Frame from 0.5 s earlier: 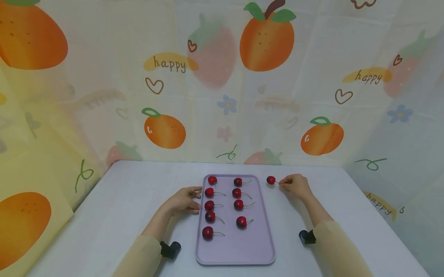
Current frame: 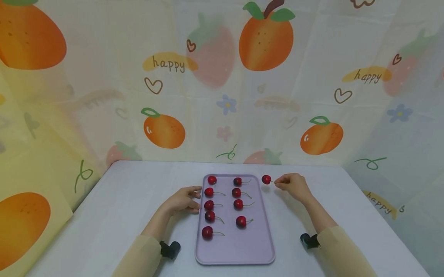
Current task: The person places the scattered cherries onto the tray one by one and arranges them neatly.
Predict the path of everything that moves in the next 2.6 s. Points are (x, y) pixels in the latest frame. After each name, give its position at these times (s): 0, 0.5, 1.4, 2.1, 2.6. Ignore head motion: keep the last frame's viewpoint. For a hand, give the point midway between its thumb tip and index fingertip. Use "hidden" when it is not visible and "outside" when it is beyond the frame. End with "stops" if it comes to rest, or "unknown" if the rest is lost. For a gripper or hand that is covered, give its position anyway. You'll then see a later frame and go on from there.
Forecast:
red cherry with stem: (266, 179) (262, 185) (248, 214) (243, 230) (242, 235)
right hand: (271, 183) (267, 188) (255, 214) (251, 228) (250, 232)

